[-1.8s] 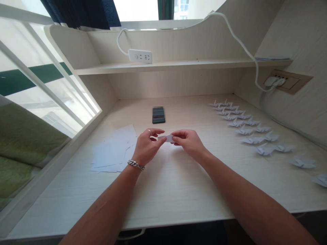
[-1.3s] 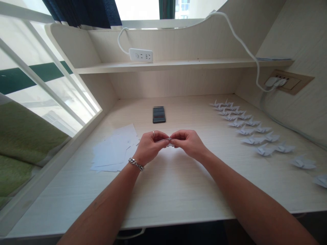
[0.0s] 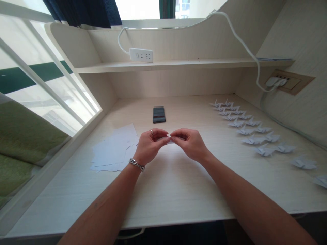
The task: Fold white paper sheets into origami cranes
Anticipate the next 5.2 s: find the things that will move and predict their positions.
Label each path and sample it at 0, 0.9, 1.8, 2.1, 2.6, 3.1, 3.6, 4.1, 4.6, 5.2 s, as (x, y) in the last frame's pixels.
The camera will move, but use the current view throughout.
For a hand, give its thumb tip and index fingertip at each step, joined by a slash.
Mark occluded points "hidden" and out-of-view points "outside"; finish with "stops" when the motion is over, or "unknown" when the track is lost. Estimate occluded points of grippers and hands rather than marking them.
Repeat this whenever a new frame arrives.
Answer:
partly folded white paper crane: (170, 141) (170, 142) (169, 140) (169, 141) (171, 141) (171, 141) (171, 143) (170, 146) (171, 143) (169, 132)
left hand: (171, 140)/(168, 135) (170, 141)/(168, 137) (168, 138)/(164, 136) (167, 138)/(165, 135) (169, 139)/(169, 141) (168, 140)/(168, 141) (167, 141)/(167, 143) (168, 144)/(169, 146) (171, 141)/(170, 143) (170, 135)/(167, 135)
right hand: (171, 138)/(170, 137) (170, 140)/(170, 138) (169, 143)/(169, 135) (170, 139)/(171, 137) (173, 136)/(171, 134) (174, 137)/(172, 136) (177, 141)/(175, 144) (175, 144)/(173, 147) (174, 141)/(172, 144) (171, 134)/(170, 135)

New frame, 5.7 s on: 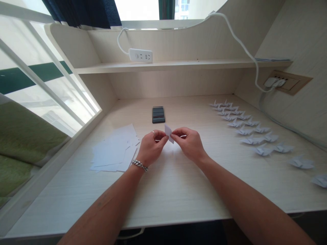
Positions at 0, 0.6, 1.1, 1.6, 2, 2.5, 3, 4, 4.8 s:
partly folded white paper crane: (169, 134) (169, 135) (169, 133) (171, 129) (174, 128) (172, 130) (171, 134) (171, 136) (170, 140)

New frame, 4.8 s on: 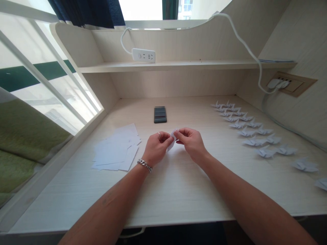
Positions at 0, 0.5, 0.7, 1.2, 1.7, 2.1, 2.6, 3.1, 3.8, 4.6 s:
partly folded white paper crane: (173, 140) (174, 142) (174, 140) (171, 140) (172, 133) (168, 140) (172, 135) (172, 137) (172, 141) (172, 141)
left hand: (175, 138)/(172, 141) (177, 141)/(175, 144) (176, 140)/(172, 144) (174, 138)/(170, 137) (158, 125)/(155, 126) (170, 133)/(167, 137) (174, 137)/(168, 134) (174, 139)/(170, 136) stops
right hand: (174, 132)/(174, 135) (173, 134)/(176, 136) (174, 132)/(175, 135) (171, 138)/(172, 142) (175, 131)/(177, 135) (169, 142)/(170, 143) (172, 136)/(175, 134) (172, 137)/(175, 135) (175, 140)/(174, 138) (171, 138)/(174, 137)

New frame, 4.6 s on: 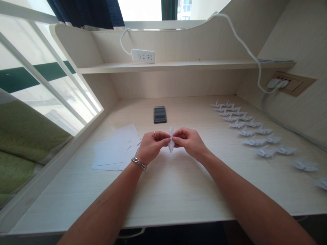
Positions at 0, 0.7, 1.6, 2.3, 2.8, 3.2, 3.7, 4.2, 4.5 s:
partly folded white paper crane: (171, 141) (170, 141) (169, 135) (171, 137) (170, 143) (170, 146) stops
left hand: (173, 140)/(170, 138) (172, 139)/(166, 136) (171, 136)/(165, 132) (172, 139)/(169, 137) (171, 139)/(167, 137) (170, 144)/(170, 141) (172, 142)/(170, 141) (172, 143)/(169, 141) (172, 142)/(168, 140)

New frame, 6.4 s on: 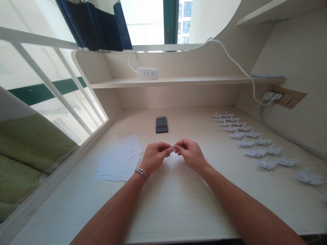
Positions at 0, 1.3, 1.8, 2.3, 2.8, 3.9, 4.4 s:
partly folded white paper crane: (173, 149) (169, 144) stops
left hand: (174, 149)/(172, 150) (171, 143)/(165, 143) (173, 144)/(171, 145) stops

